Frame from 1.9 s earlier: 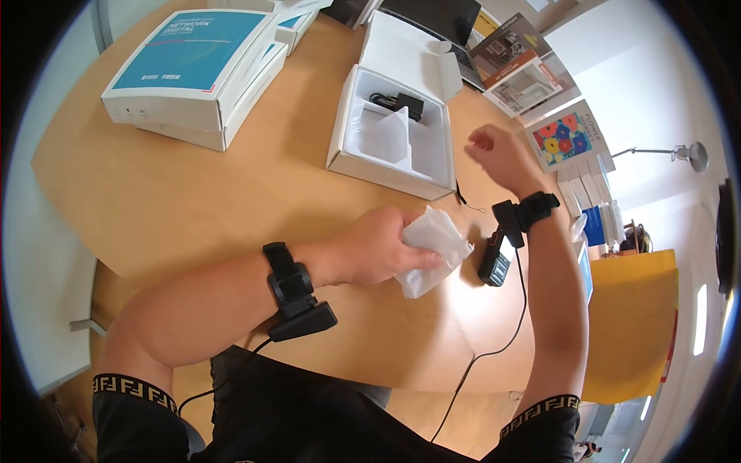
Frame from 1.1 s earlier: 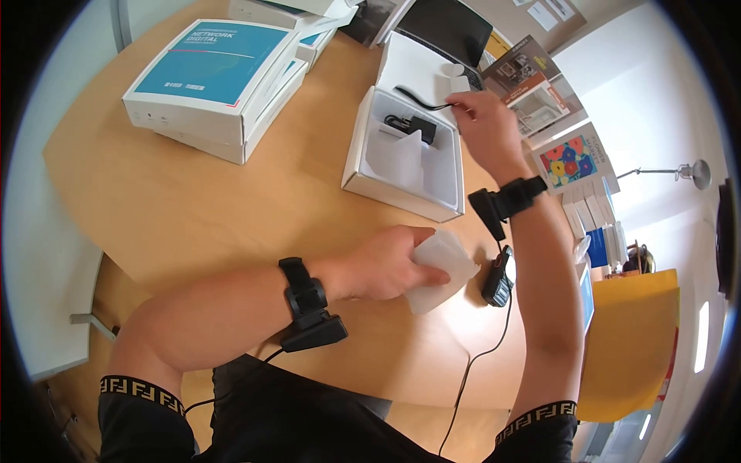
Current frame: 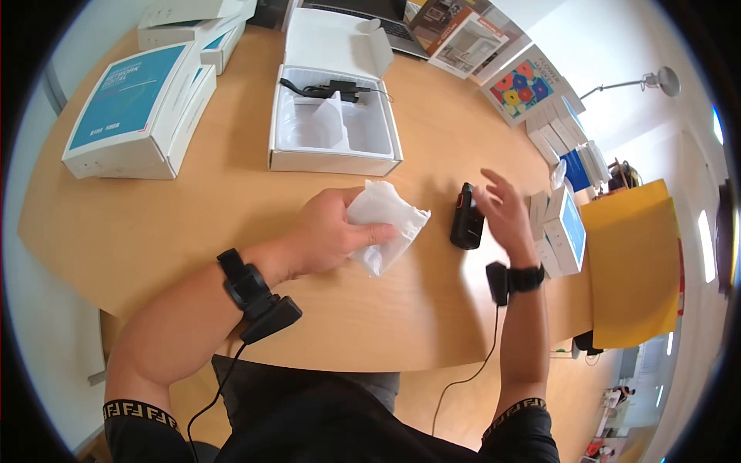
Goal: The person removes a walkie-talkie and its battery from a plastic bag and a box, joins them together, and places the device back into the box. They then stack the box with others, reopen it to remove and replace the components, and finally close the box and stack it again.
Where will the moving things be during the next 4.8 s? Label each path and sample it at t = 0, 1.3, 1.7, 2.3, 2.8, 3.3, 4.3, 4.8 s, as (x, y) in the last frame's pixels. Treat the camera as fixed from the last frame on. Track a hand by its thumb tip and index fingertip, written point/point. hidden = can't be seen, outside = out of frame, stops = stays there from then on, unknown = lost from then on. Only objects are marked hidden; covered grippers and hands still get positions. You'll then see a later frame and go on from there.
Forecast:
black walkie-talkie: (467, 220) (512, 220) (443, 239) (432, 228) (422, 229) (416, 229) (409, 230) (408, 228)
black battery with belt clip: (475, 225) (501, 215) (422, 233) (415, 224) (408, 225) stops
translucent white plastic bag: (386, 225) (438, 233) stops
left hand: (393, 234)/(391, 218) (450, 207)/(434, 176) (420, 169)/(443, 204) (407, 163)/(420, 188) (393, 161)/(413, 178) (401, 169)/(415, 190) (397, 173)/(416, 206) (400, 172)/(414, 202)
right hand: (471, 192)/(483, 172) (526, 227)/(496, 197) (455, 276)/(427, 215) (431, 265)/(408, 225) (420, 271)/(412, 221) (414, 270)/(412, 222) (412, 265)/(409, 221) (411, 264)/(410, 219)

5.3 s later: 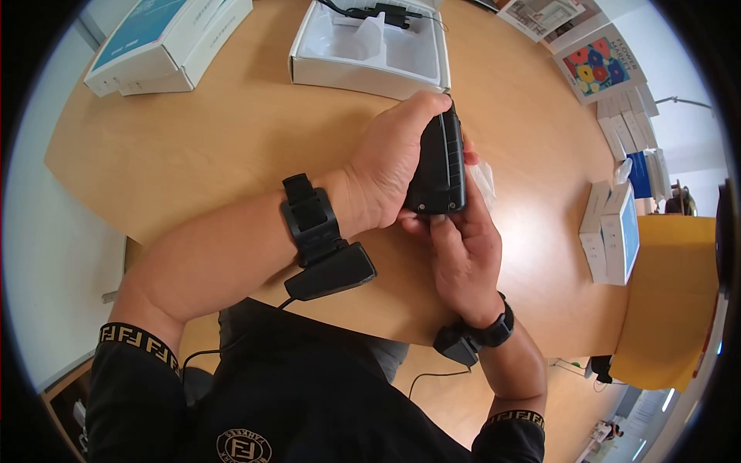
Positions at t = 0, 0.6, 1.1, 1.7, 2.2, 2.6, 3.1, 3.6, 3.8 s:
black walkie-talkie: (440, 162) (442, 163) (437, 163) (435, 156) (445, 165) (475, 163) (470, 161) (433, 182) (415, 173)
black battery with belt clip: (438, 164) (439, 165) (436, 165) (436, 165) (451, 183) (495, 179) (508, 180) (491, 177) (477, 178)
left hand: (440, 94)/(461, 141) (442, 93)/(462, 139) (437, 96)/(454, 134) (443, 95)/(450, 119) (473, 126)/(445, 117) (481, 157)/(477, 119) (473, 152)/(476, 114) (451, 189)/(446, 122) (432, 195)/(426, 122)
right hand: (439, 211)/(447, 158) (441, 211)/(453, 157) (432, 215)/(450, 156) (490, 185)/(487, 158) (420, 216)/(472, 148) (484, 194)/(492, 154) (500, 195)/(514, 156) (477, 190)/(507, 158) (461, 196)/(500, 157)

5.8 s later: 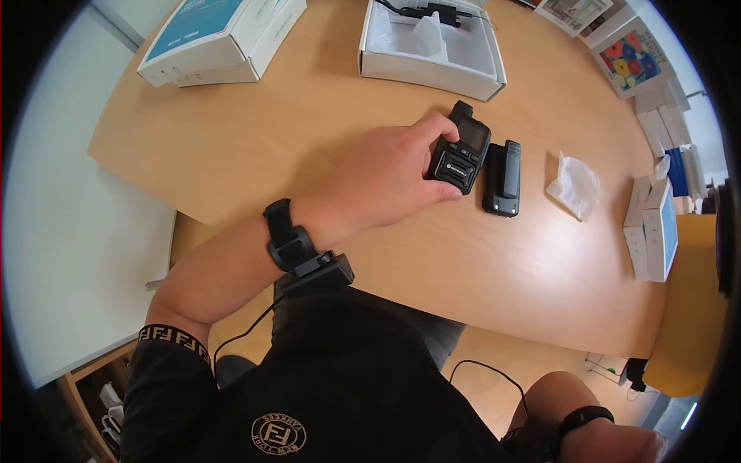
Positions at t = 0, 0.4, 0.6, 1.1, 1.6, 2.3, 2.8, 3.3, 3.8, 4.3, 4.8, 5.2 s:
black walkie-talkie: (460, 153) (461, 151) (461, 151) (479, 144) (507, 144) (494, 84) (494, 94) (492, 98) (491, 107) (490, 110) stops
black battery with belt clip: (502, 179) (502, 179) (502, 179) (508, 170) (543, 164) (516, 101) (500, 110) (492, 117) (488, 124) stops

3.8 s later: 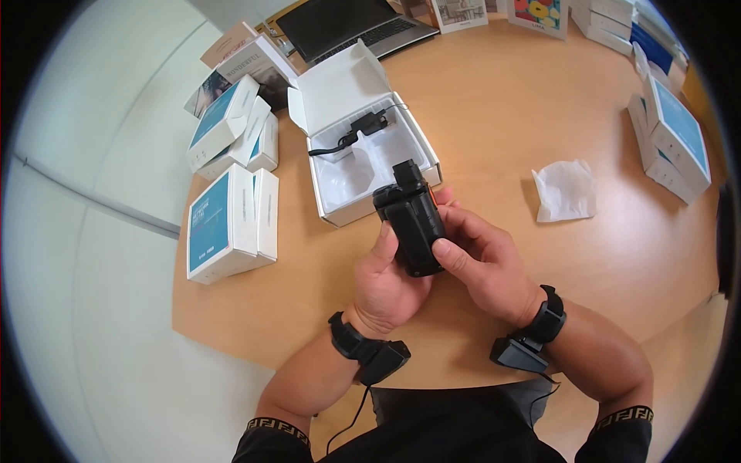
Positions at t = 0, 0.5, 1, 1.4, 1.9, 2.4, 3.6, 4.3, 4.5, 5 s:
black walkie-talkie: (410, 220) (412, 221) (417, 223) (417, 222) (420, 222) (421, 225) (416, 220) (439, 234) (436, 228) (447, 232)
black battery with belt clip: (417, 234) (416, 235) (422, 237) (420, 235) (424, 233) (425, 236) (436, 224) (465, 238) (461, 227) (465, 236)
translucent white plastic bag: (565, 191) (565, 191) (565, 191) (565, 191) (565, 191) (565, 191) (565, 191) (493, 172) (482, 175) (436, 192)
left hand: (381, 221)/(425, 183) (383, 227)/(419, 183) (383, 223)/(436, 196) (381, 218)/(434, 197) (388, 218)/(436, 198) (386, 221)/(442, 208) (411, 229)/(420, 191) (442, 269)/(441, 192) (442, 261)/(437, 188) (471, 277)/(450, 195)
right hand: (437, 247)/(424, 214) (435, 250)/(422, 223) (439, 244)/(429, 229) (437, 242)/(426, 229) (431, 254)/(426, 228) (425, 262)/(435, 227) (566, 171)/(574, 137) (500, 208)/(484, 186) (489, 224)/(472, 188) (453, 246)/(460, 195)

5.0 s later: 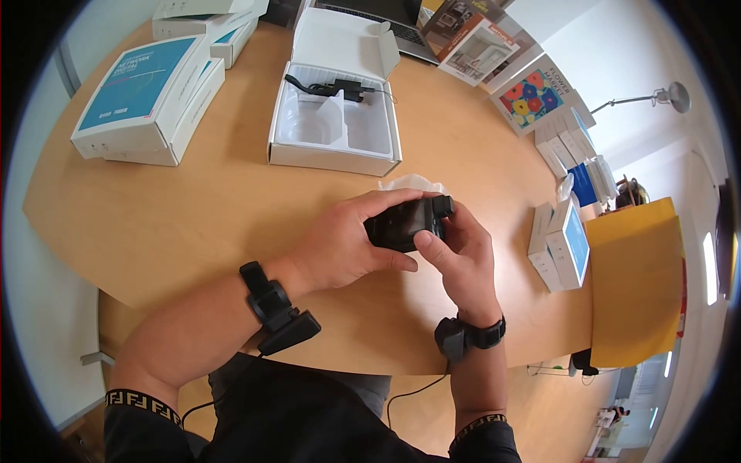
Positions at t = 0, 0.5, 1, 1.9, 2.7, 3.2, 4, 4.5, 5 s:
black walkie-talkie: (408, 222) (410, 225) (486, 206) (447, 219) (436, 235) (403, 240) (431, 187) (359, 117) (353, 131)
translucent white plastic bag: (411, 185) (409, 195) (408, 196) (408, 215) (403, 250) (394, 250) (428, 188) (360, 121) (355, 134)
left hand: (416, 267)/(425, 195) (410, 248)/(409, 195) (377, 196)/(384, 177) (403, 238)/(399, 188) (416, 251)/(408, 236) (414, 242)/(407, 233) (382, 198)/(384, 181) (303, 132)/(282, 117) (292, 140)/(281, 120)
right hand: (417, 236)/(424, 199) (424, 239)/(429, 202) (499, 222)/(505, 196) (466, 218)/(462, 195) (454, 236)/(446, 202) (422, 241)/(413, 202) (442, 192)/(450, 163) (375, 103)/(382, 94) (367, 109)/(373, 105)

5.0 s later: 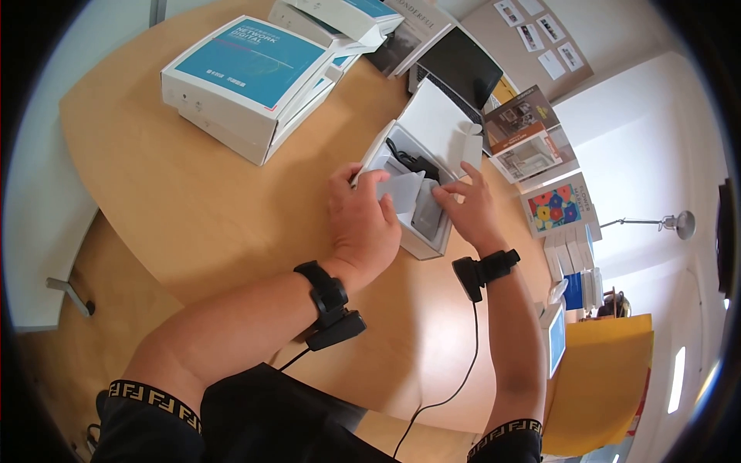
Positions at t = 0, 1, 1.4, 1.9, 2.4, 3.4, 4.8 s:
black wrist lanyard: (401, 156) (423, 148) (434, 174) (427, 167) (430, 176) (446, 186) (446, 186)
white cardboard box with teal lid: (409, 189) (412, 190) (414, 190) (415, 190) (416, 190) (417, 192) (429, 262)
right hand: (440, 190)/(443, 186) (439, 147)/(435, 144) (454, 166)/(455, 164) (439, 175)/(444, 173) (442, 173)/(447, 176) (473, 168)/(473, 167) (507, 266)/(491, 251)

